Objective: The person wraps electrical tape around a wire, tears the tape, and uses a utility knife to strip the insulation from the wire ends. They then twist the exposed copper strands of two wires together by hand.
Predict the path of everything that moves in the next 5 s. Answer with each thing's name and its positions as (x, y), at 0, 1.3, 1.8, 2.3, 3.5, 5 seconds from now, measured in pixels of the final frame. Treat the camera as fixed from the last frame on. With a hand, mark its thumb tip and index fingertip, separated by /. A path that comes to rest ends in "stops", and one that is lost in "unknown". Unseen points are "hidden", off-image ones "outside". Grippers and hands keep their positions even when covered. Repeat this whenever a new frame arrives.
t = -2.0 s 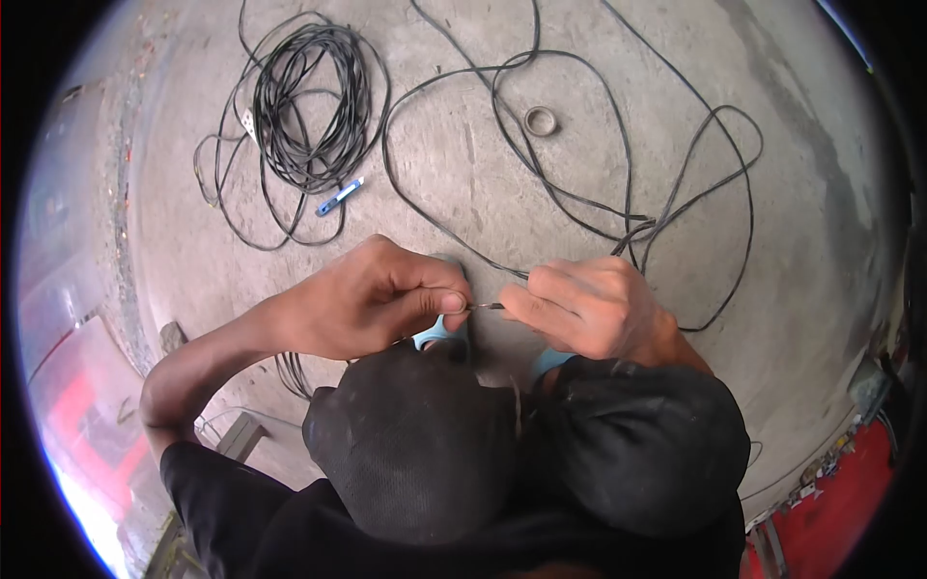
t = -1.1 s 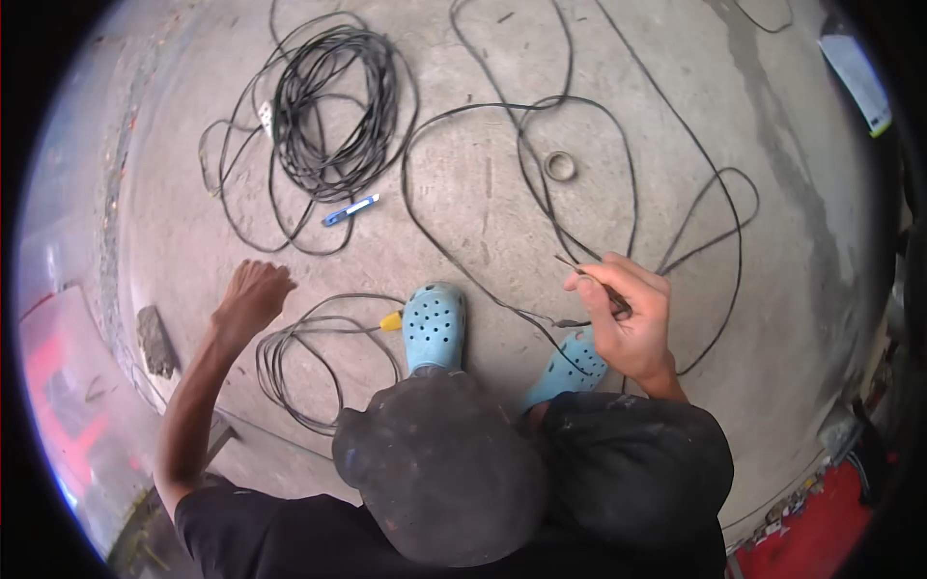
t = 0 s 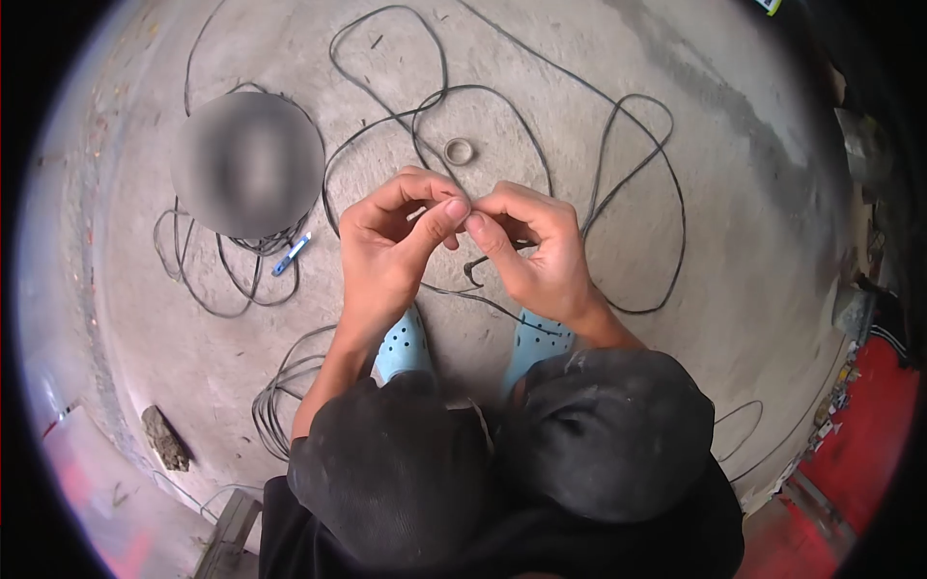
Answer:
black cable with stripped end: (472, 211) (538, 224) (547, 227) (551, 234) (536, 174) (523, 173)
black cable with split end: (456, 294) (456, 294) (456, 294) (495, 296) (495, 229) (457, 157)
left hand: (457, 204)/(460, 199) (541, 194)/(535, 184) (525, 197)/(522, 193) (528, 210)/(527, 206) (552, 216)/(558, 204) (539, 206)/(533, 214)
right hand: (472, 218)/(470, 224) (563, 188)/(574, 195) (587, 318)/(589, 307) (572, 322)/(576, 318) (591, 201)/(597, 191) (578, 219)/(577, 211)

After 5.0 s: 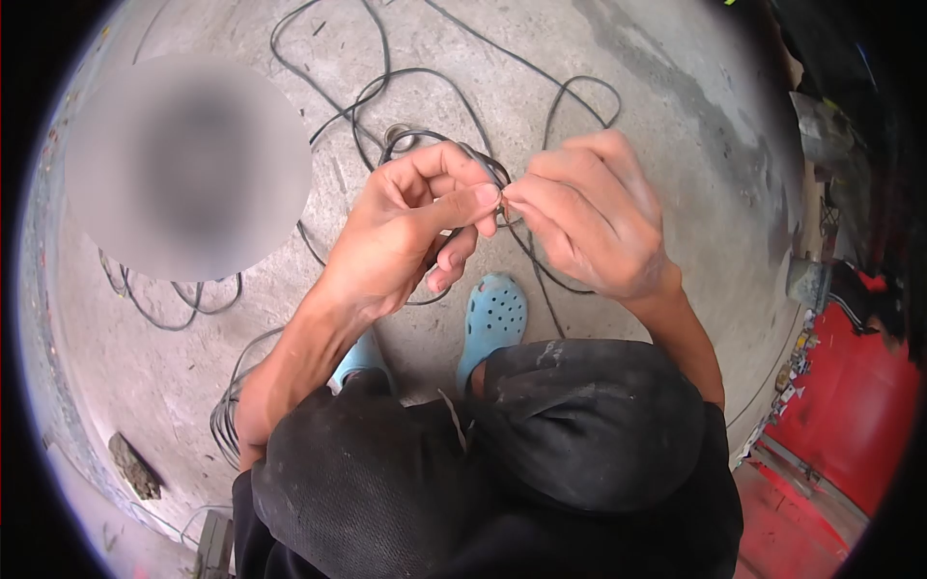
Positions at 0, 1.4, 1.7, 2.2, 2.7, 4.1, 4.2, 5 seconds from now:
black cable with stripped end: (471, 151) (469, 131) (472, 133) (464, 138) (463, 140) (460, 137) (461, 137) (483, 138)
black cable with split end: (398, 139) (375, 124) (376, 125) (367, 125) (367, 131) (347, 125) (344, 124) (377, 111)
left hand: (489, 185)/(483, 194) (480, 168)/(489, 165) (478, 172)/(490, 169) (473, 174)/(468, 179) (473, 174)/(470, 184) (461, 179)/(457, 187) (457, 174)/(453, 182) (472, 191)/(464, 191)
right hand: (531, 198)/(531, 188) (524, 183)/(518, 176) (507, 178)/(509, 184) (505, 185)/(500, 170) (514, 187)/(516, 174) (498, 197)/(491, 174) (515, 194)/(511, 150) (495, 203)/(506, 201)

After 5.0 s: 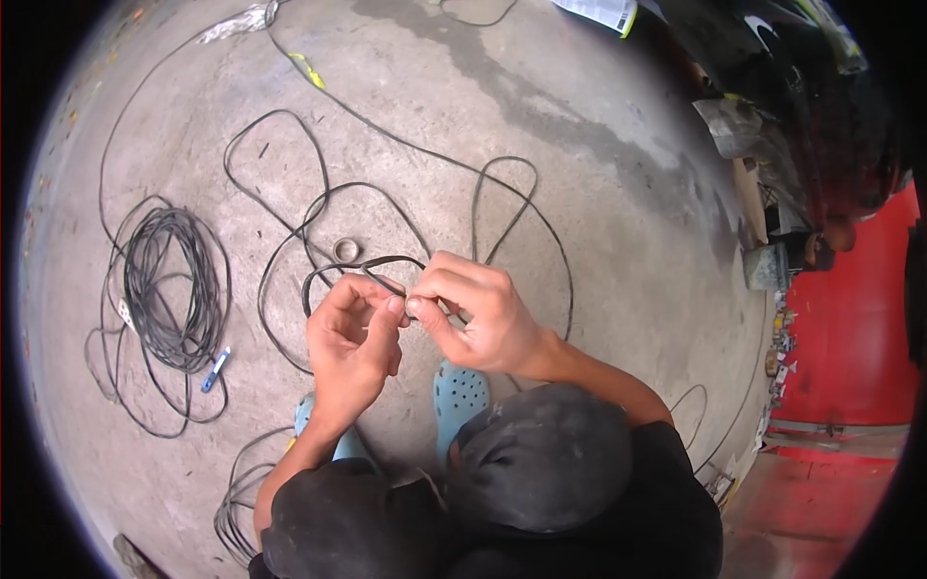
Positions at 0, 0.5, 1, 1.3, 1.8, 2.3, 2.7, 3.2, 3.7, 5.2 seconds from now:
black cable with stripped end: (398, 259) (383, 262) (382, 264) (375, 265) (375, 258) (374, 267) (376, 268) (368, 265) (366, 262) (394, 264)
black cable with split end: (316, 274) (307, 274) (306, 281) (303, 279) (296, 279) (295, 277) (301, 282) (294, 281) (292, 281) (313, 275)
left hand: (397, 301)/(392, 301) (384, 289)/(385, 296) (397, 298)/(391, 299) (386, 296)/(385, 299) (392, 299)/(384, 297) (386, 307)/(387, 307) (388, 303)/(385, 315) (377, 299)/(373, 314) (379, 300)/(387, 294) (386, 302)/(390, 304)
right hand: (415, 307)/(424, 304) (447, 296)/(409, 285) (415, 317)/(415, 302) (422, 300)/(413, 287) (414, 301)/(416, 303) (416, 300)/(411, 321) (414, 300)/(417, 294) (412, 305)/(411, 283) (402, 298)/(409, 290) (416, 302)/(417, 289)

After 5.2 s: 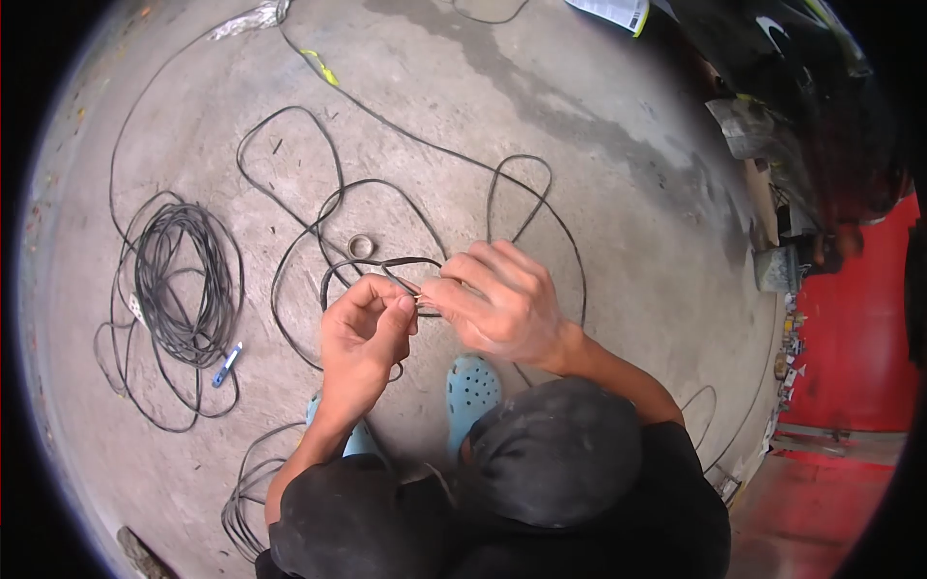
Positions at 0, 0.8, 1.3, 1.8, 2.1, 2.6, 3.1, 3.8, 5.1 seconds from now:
black cable with stripped end: (413, 261) (394, 258) (412, 248) (449, 249) (434, 252) (470, 266) (466, 256) (391, 254) (378, 354)
black cable with split end: (332, 271) (322, 271) (339, 257) (376, 253) (377, 255) (378, 261) (362, 258) (320, 271) (343, 333)
left hand: (404, 299)/(408, 301) (405, 292)/(408, 294) (396, 286)/(395, 291) (401, 284)/(405, 289) (397, 284)/(399, 283) (395, 298)/(393, 301) (395, 292)/(393, 295) (392, 302)/(401, 288) (372, 300)/(372, 296)
right hand: (434, 299)/(437, 286) (428, 286)/(436, 281) (422, 293)/(427, 282) (423, 290)/(429, 299) (435, 307)/(439, 301) (411, 308)/(427, 331) (410, 292)/(434, 328) (417, 293)/(422, 304) (376, 277)/(376, 272)

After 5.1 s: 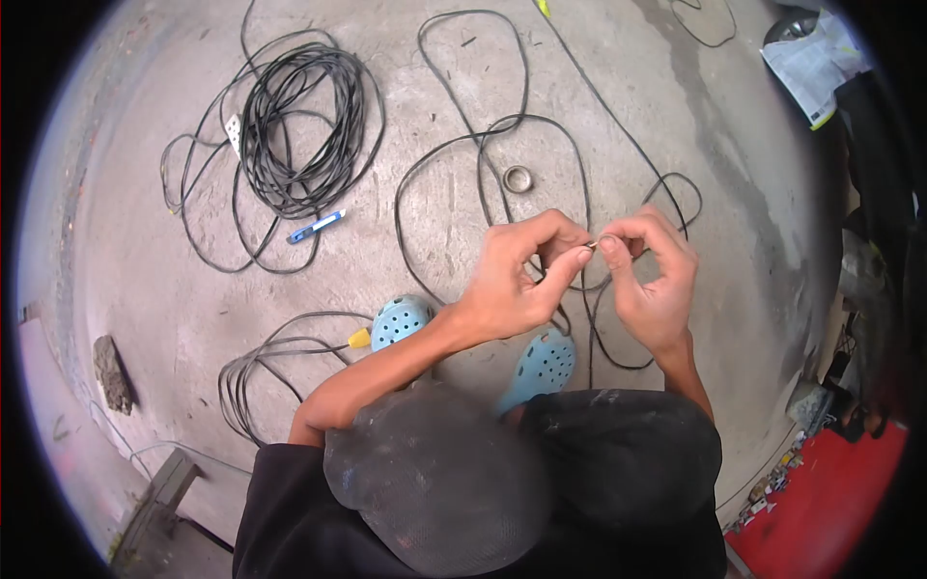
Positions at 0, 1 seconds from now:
black cable with stripped end: (562, 311) (512, 283)
black cable with split end: (533, 271) (445, 167)
left hand: (582, 255)/(581, 251) (503, 198)/(508, 204)
right hand: (605, 238)/(609, 234) (534, 198)/(537, 190)

